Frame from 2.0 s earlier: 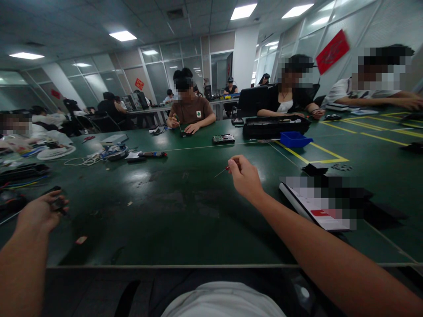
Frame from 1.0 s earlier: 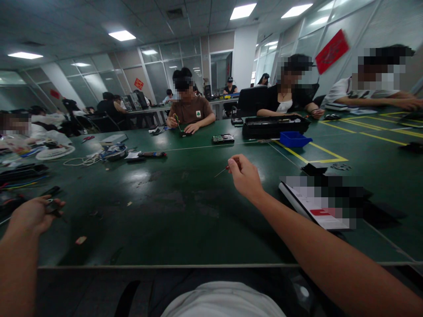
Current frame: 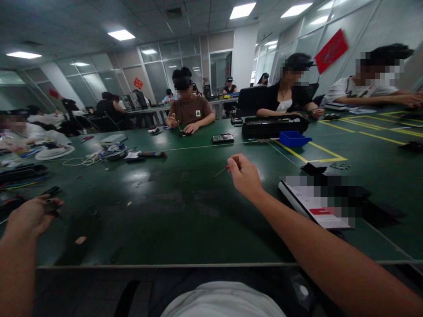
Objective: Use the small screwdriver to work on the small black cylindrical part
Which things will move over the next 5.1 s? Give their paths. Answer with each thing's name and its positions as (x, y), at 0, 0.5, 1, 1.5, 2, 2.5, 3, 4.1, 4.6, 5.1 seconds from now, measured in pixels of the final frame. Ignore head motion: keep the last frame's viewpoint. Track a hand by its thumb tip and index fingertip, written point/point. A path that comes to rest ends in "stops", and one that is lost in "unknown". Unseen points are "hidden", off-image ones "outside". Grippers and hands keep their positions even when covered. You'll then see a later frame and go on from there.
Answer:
small red-handled screwdriver: (225, 169) (224, 169) (223, 174) (224, 170) (223, 169) (222, 171) (224, 169) (219, 171) (218, 176) (216, 174)
black cylindrical part with silver rim: (52, 207) (76, 197) (182, 171) (209, 182) (207, 179) (204, 178) (205, 178) (204, 177) stops
left hand: (53, 207)/(50, 197) (80, 196)/(80, 188) (183, 170)/(186, 161) (215, 188)/(217, 178) (213, 185)/(215, 175) (210, 183)/(211, 173) (210, 183)/(212, 174) (210, 182)/(210, 172) stops
right hand: (229, 159)/(228, 164) (229, 159)/(228, 164) (223, 162)/(227, 169) (229, 158)/(227, 164) (229, 160)/(226, 164) (224, 165)/(222, 169) (231, 157)/(228, 164) (218, 167)/(222, 171) (211, 179)/(221, 181) (215, 171)/(226, 178)

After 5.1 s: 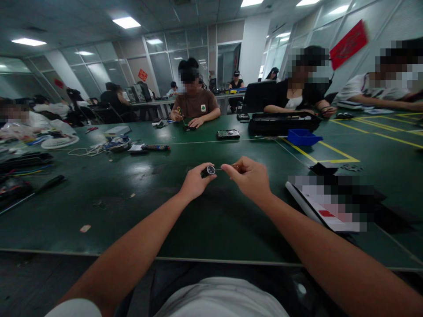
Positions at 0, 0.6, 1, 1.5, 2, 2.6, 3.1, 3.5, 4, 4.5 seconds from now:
small red-handled screwdriver: (223, 169) (231, 167) stops
black cylindrical part with silver rim: (208, 171) (211, 174) (210, 173) (209, 172) (210, 173) (210, 174) (210, 176) (209, 172) (201, 169) (210, 180)
left hand: (214, 176)/(214, 166) (217, 179)/(218, 168) (216, 178)/(216, 168) (215, 176)/(217, 166) (215, 177)/(217, 167) (216, 180)/(217, 169) (217, 182)/(217, 170) (216, 177)/(215, 168) (210, 170)/(207, 165) (215, 183)/(213, 181)
right hand: (223, 166)/(234, 173) (235, 157)/(230, 159) (234, 158)/(232, 154) (242, 151)/(238, 158) (237, 157)/(234, 159) stops

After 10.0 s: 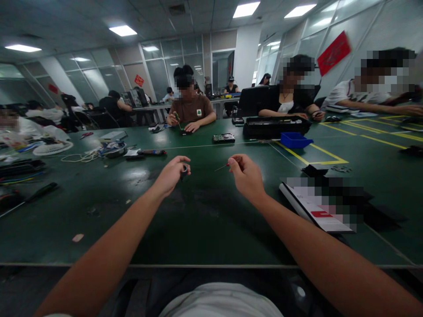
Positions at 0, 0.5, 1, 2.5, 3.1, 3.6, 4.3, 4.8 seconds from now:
black cylindrical part with silver rim: (184, 170) (205, 182) stops
left hand: (185, 170)/(189, 161) (211, 188)/(213, 180) (212, 187)/(212, 177) (210, 186)/(210, 174) stops

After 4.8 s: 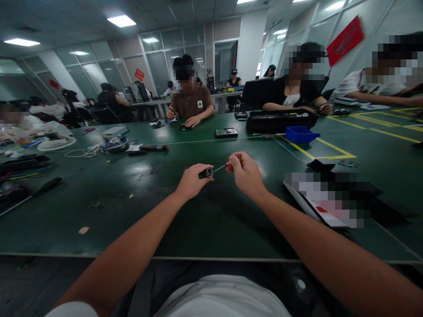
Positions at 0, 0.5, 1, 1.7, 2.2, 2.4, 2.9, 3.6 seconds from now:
black cylindrical part with silver rim: (206, 173) (205, 173) (206, 174) (207, 175) (203, 168) (196, 165) (186, 164) (171, 163)
left hand: (212, 179)/(214, 168) (211, 179)/(213, 168) (212, 179)/(213, 167) (213, 182)/(214, 169) (210, 171)/(208, 162) (202, 163)/(202, 161) (210, 180)/(210, 176) (175, 148)/(176, 154)

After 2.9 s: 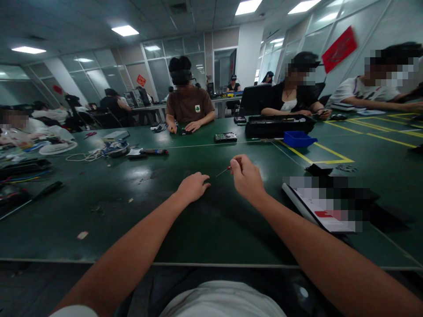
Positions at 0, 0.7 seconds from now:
black cylindrical part with silver rim: (185, 169) (171, 167)
left hand: (209, 184)/(209, 181) (175, 153)/(176, 159)

